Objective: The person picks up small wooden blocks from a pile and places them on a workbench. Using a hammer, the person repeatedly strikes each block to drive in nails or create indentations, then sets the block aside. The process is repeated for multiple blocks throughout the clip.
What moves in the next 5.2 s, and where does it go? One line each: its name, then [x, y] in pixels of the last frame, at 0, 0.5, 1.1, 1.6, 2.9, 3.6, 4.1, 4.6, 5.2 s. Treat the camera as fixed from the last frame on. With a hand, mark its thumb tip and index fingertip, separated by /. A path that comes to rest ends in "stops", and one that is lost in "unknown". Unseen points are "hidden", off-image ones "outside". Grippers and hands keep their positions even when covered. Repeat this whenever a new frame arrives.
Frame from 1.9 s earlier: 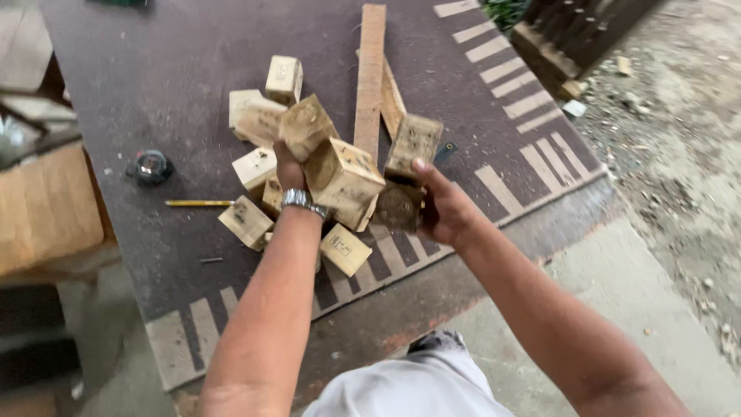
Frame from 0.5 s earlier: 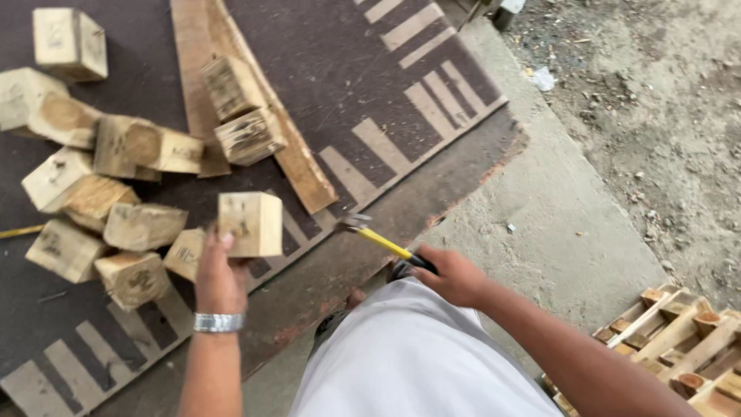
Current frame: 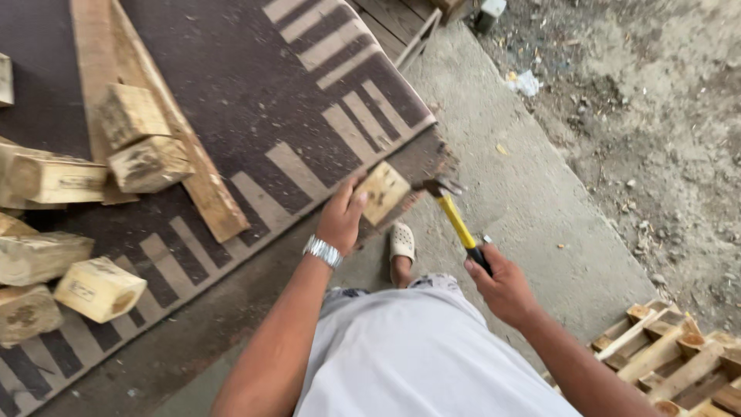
yellow-handled claw hammer: [455, 218] [467, 203] [479, 174] [518, 154] [552, 194] [509, 182] [477, 202] [468, 216] [458, 237]
pale wooden block with nail holes: [381, 192] [409, 179] [430, 172] [439, 173] [433, 170] [413, 171] [421, 174] [273, 118] [275, 117]
split wooden block with dark streaks: [150, 164] [150, 164] [150, 164] [150, 164] [150, 164] [150, 164] [150, 164] [150, 164] [165, 172]
left hand: [363, 192]/[359, 172] [413, 207]/[384, 166] [435, 196]/[409, 162] [443, 206]/[418, 167] [433, 201]/[409, 164] [384, 169]/[406, 200] [420, 205]/[395, 165] [289, 142]/[240, 122] [170, 185]/[168, 154]
right hand: [468, 264]/[473, 267] [496, 243]/[500, 239] [520, 218]/[523, 215] [536, 214]/[540, 218] [516, 215]/[520, 213] [523, 228]/[530, 238] [504, 237]/[513, 237] [493, 250]/[502, 254] [473, 276]/[482, 285]

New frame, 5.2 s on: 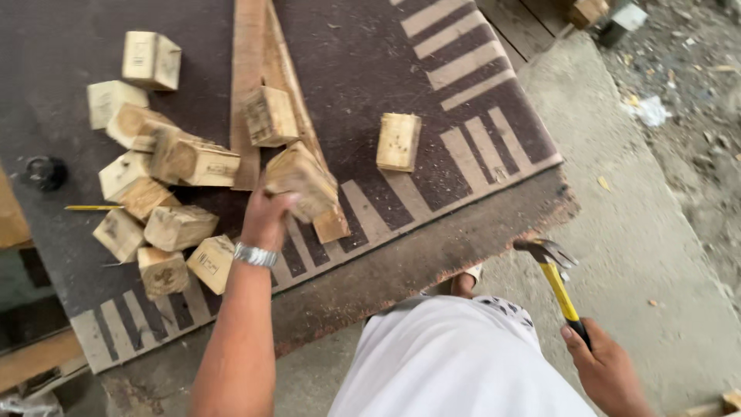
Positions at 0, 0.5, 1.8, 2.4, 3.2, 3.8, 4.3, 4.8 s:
yellow-handled claw hammer: [556, 284] [557, 295] [563, 318] [591, 301] [642, 205] outside [610, 223] [603, 213]
split wooden block with dark streaks: [301, 182] [401, 217] [446, 143] stops
weathered brownish wooden block: [270, 116] [270, 116] [278, 117] [264, 123] [533, 196] stops
left hand: [305, 196]/[302, 163] [368, 197]/[400, 191] [255, 129]/[290, 101] [271, 156]/[229, 111] [526, 226]/[502, 189] stops
right hand: [568, 330]/[574, 341] [566, 340]/[572, 348] [566, 365]/[568, 379] [592, 345]/[593, 361] [663, 261]/[663, 258] [697, 241]/[687, 239] [646, 253]/[659, 260] [648, 258]/[658, 259]

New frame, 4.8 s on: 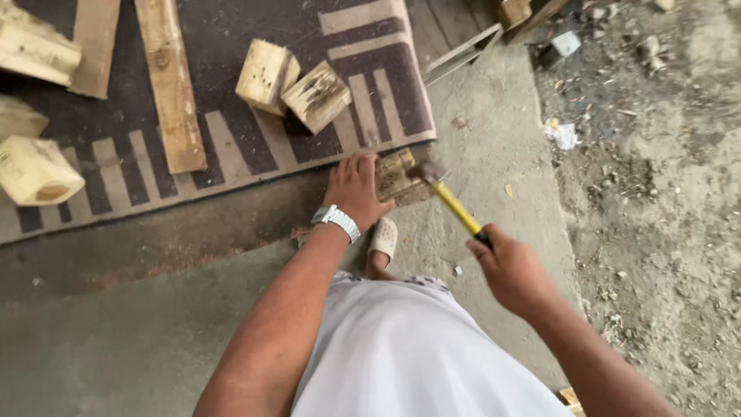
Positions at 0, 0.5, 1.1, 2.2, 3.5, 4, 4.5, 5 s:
yellow-handled claw hammer: [452, 202] [450, 201] [498, 192] [424, 205] [476, 260] [655, 275] [648, 300] [499, 241]
weathered brownish wooden block: [396, 174] [392, 180] [391, 179] [335, 134] stops
cream stamped wooden block: [38, 171] [38, 171] [38, 171] [38, 171] [388, 186] [399, 185] [405, 186] [407, 188]
left hand: [388, 201]/[371, 157] [397, 203]/[371, 164] [368, 162]/[372, 188] [136, 177]/[67, 186] [377, 215]/[368, 162] [392, 215]/[374, 173] stops
right hand: [477, 249]/[487, 253] [477, 250]/[485, 245] [494, 251]/[502, 258] [422, 251]/[431, 260] [449, 290]/[456, 311] [500, 272]/[506, 291] [499, 256]/[494, 271] [481, 256]/[488, 272]

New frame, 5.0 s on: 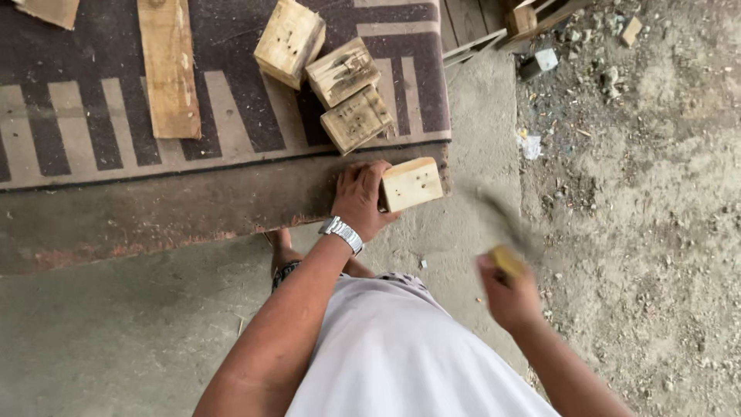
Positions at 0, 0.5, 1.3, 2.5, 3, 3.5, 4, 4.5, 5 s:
yellow-handled claw hammer: [504, 249] [455, 219] [471, 230] [361, 215] [389, 225] [446, 258] [482, 246] [483, 249] [463, 248]
cream stamped wooden block: [412, 184] [407, 184] [282, 129] [227, 1] stops
wooden block with orange grain: outside outside outside outside [154, 152] [391, 193] [443, 164] [422, 201] [431, 203]
left hand: [398, 214]/[388, 166] [395, 216]/[386, 168] [226, 123]/[280, 133] outside [80, 162]/[140, 148] [385, 215]/[373, 158] [435, 195]/[429, 144] [411, 230]/[417, 183] [409, 231]/[417, 183]
right hand: [485, 261]/[489, 277] [464, 270]/[476, 281] [447, 284]/[452, 301] [363, 261]/[379, 268] [382, 278]/[394, 290] [434, 304]/[442, 317] [468, 291]/[476, 305] [472, 292]/[480, 306] [472, 289]/[484, 303]

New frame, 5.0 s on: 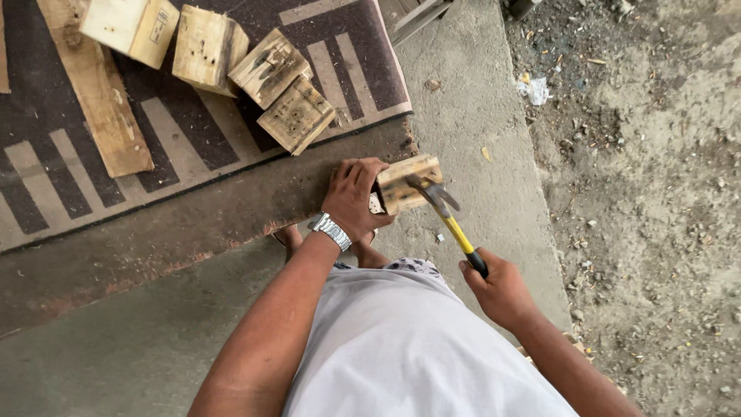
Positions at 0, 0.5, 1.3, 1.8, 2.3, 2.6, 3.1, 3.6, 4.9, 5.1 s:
yellow-handled claw hammer: [450, 225] [449, 230] [457, 229] [479, 220] [492, 213] [462, 238] [478, 219] [468, 227] [565, 236] [484, 236]
wooden block with orange grain: [410, 183] [415, 185] [418, 185] [423, 183] [428, 183] [428, 187] [417, 189] [413, 188] [421, 189] [420, 190]
left hand: [390, 217]/[385, 166] [398, 219]/[390, 165] [398, 221]/[394, 165] [404, 220]/[397, 165] [415, 220]/[404, 162] [410, 218]/[402, 165] [399, 226]/[391, 172] [399, 227]/[386, 171] [397, 229]/[386, 176] [403, 226]/[392, 174]
right hand: [466, 267]/[482, 279] [468, 276]/[474, 285] [482, 271]/[489, 280] [486, 271]/[498, 286] [486, 265]/[498, 280] [483, 276]/[497, 291] [491, 268]/[506, 287] [478, 273]/[489, 284] [517, 273]/[520, 289] [497, 277]/[508, 291]

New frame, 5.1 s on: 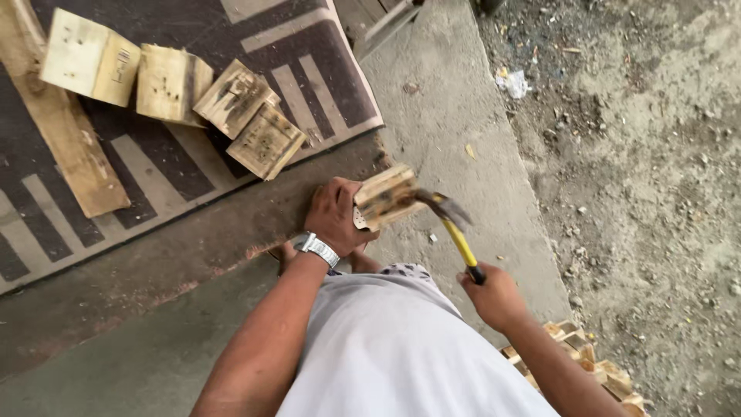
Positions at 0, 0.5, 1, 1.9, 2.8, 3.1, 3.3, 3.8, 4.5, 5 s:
yellow-handled claw hammer: [456, 234] [440, 214] [449, 223] [444, 185] [428, 199] [476, 165] [497, 198] [429, 189] [619, 232] [448, 197]
wooden block with orange grain: [387, 197] [390, 195] [385, 185] [371, 171] [378, 173] stops
left hand: [378, 231]/[361, 183] [380, 232]/[363, 184] [384, 220]/[353, 177] [363, 199]/[347, 143] [373, 203]/[350, 156] stops
right hand: [470, 274]/[483, 285] [458, 269]/[474, 275] [469, 266]/[483, 275] [455, 248]/[466, 257] [452, 243]/[465, 255] [486, 249]/[486, 254] [480, 239]/[480, 252] [466, 238]/[471, 249] [469, 235]/[472, 242] [443, 224]/[456, 232]

